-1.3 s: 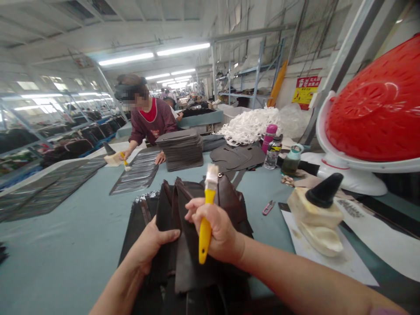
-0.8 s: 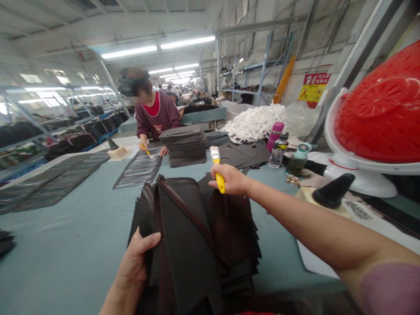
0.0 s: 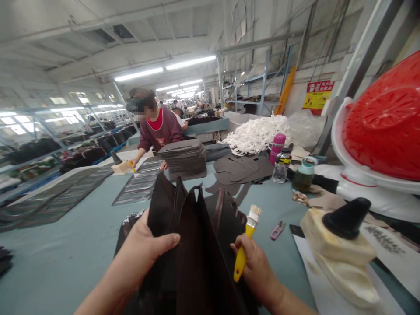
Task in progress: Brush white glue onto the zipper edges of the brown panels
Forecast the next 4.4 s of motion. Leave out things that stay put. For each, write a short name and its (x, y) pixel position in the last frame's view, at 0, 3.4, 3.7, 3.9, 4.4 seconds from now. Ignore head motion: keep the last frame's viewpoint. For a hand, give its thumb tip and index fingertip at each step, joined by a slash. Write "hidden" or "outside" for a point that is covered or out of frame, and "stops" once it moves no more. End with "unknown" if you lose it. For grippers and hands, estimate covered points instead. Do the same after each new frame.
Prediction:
yellow-handled glue brush: (245, 243) hidden hidden (256, 174) (240, 176)
stack of dark brown zippered panels: (194, 249) (172, 257) (169, 252) (169, 254) (172, 252)
left hand: (186, 238)/(178, 212) (217, 200)/(214, 195) (218, 204)/(214, 198) stops

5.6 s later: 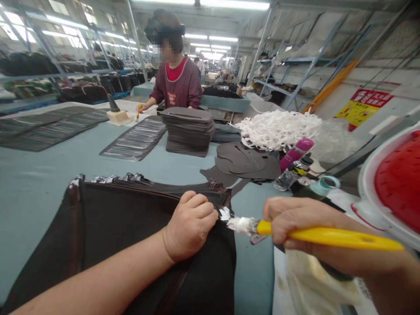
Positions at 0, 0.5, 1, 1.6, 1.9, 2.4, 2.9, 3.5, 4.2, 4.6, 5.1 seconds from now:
yellow-handled glue brush: (305, 234) hidden hidden (271, 185) (269, 182) (290, 212) (304, 272) (245, 182) (248, 171) (263, 175) (248, 163)
stack of dark brown zippered panels: (135, 249) (142, 247) (147, 246) (158, 227) (160, 227) (160, 234) (152, 246) (154, 240) (153, 236) (152, 235) (153, 231)

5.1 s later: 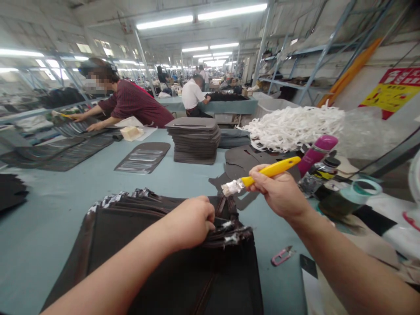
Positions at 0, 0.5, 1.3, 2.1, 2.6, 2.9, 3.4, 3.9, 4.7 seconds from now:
yellow-handled glue brush: (260, 176) (283, 200) (272, 201) (274, 200) (259, 177) (249, 172) (251, 172) (242, 173) (261, 180)
stack of dark brown zippered panels: (157, 258) (161, 258) (169, 250) (172, 249) (166, 248) (166, 245) (168, 246) (169, 246) (178, 244)
left hand: (209, 225)/(209, 229) (216, 226)/(220, 214) (220, 222)/(220, 223) (225, 219)/(224, 227) (218, 213)/(212, 193) (217, 215)/(214, 196) (214, 204)/(216, 199) (213, 197)/(212, 203) (214, 217)/(208, 222)
right hand: (253, 173)/(254, 176) (272, 195)/(272, 199) (266, 196)/(263, 202) (273, 195)/(270, 199) (256, 172)/(255, 176) (242, 170)/(243, 174) (244, 167)/(245, 171) (241, 167)/(240, 172) (257, 175)/(255, 178)

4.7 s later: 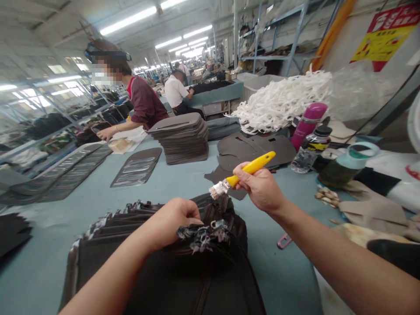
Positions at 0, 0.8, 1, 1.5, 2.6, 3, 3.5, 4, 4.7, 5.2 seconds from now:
yellow-handled glue brush: (241, 174) (229, 193) (238, 185) (236, 186) (237, 193) (240, 191) (244, 190) (242, 206) (247, 206) (244, 194)
stack of dark brown zippered panels: (161, 264) (157, 280) (158, 279) (155, 278) (154, 269) (157, 267) (158, 270) (157, 273) (158, 271) (155, 267)
left hand: (199, 224)/(195, 231) (201, 229)/(202, 209) (200, 230)/(200, 213) (195, 223)/(192, 226) (193, 223)/(195, 227) (199, 225)/(202, 220) (200, 226)/(202, 233) (197, 233)/(201, 244) (195, 227)/(202, 233) (195, 227)/(196, 235)
right hand: (235, 170)/(235, 174) (221, 194)/(222, 197) (224, 187)/(225, 190) (230, 186)/(230, 188) (229, 194)/(230, 197) (232, 195)/(231, 199) (238, 190)/(237, 192) (238, 208)/(236, 208) (233, 211)/(231, 213) (235, 197)/(233, 199)

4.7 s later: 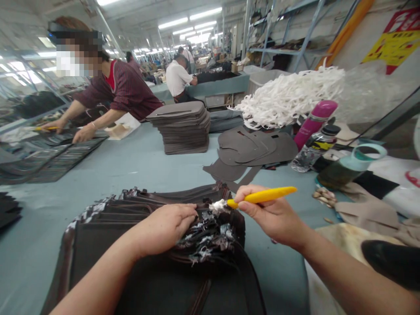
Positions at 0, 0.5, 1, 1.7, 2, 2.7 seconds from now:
yellow-handled glue brush: (252, 199) (248, 186) (248, 194) (232, 185) (230, 185) (227, 189)
left hand: (195, 217)/(201, 223) (195, 216)/(195, 225) (193, 217)/(199, 226) (196, 217)/(196, 228) (197, 211)/(197, 222) (185, 212)/(190, 217)
right hand: (237, 203)/(234, 205) (239, 189)/(237, 191) (243, 203)/(240, 206) (219, 191)/(217, 194) (221, 188)/(220, 191) (225, 195)/(224, 197)

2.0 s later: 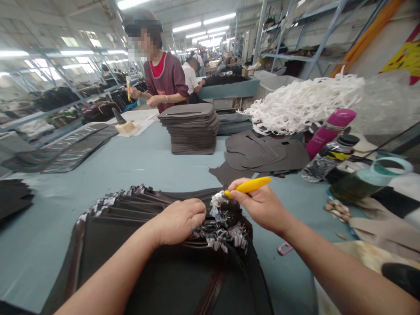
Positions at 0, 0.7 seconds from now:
left hand: (206, 213)/(205, 225) (194, 213)/(198, 219)
right hand: (232, 191)/(230, 195) (238, 200)/(237, 201)

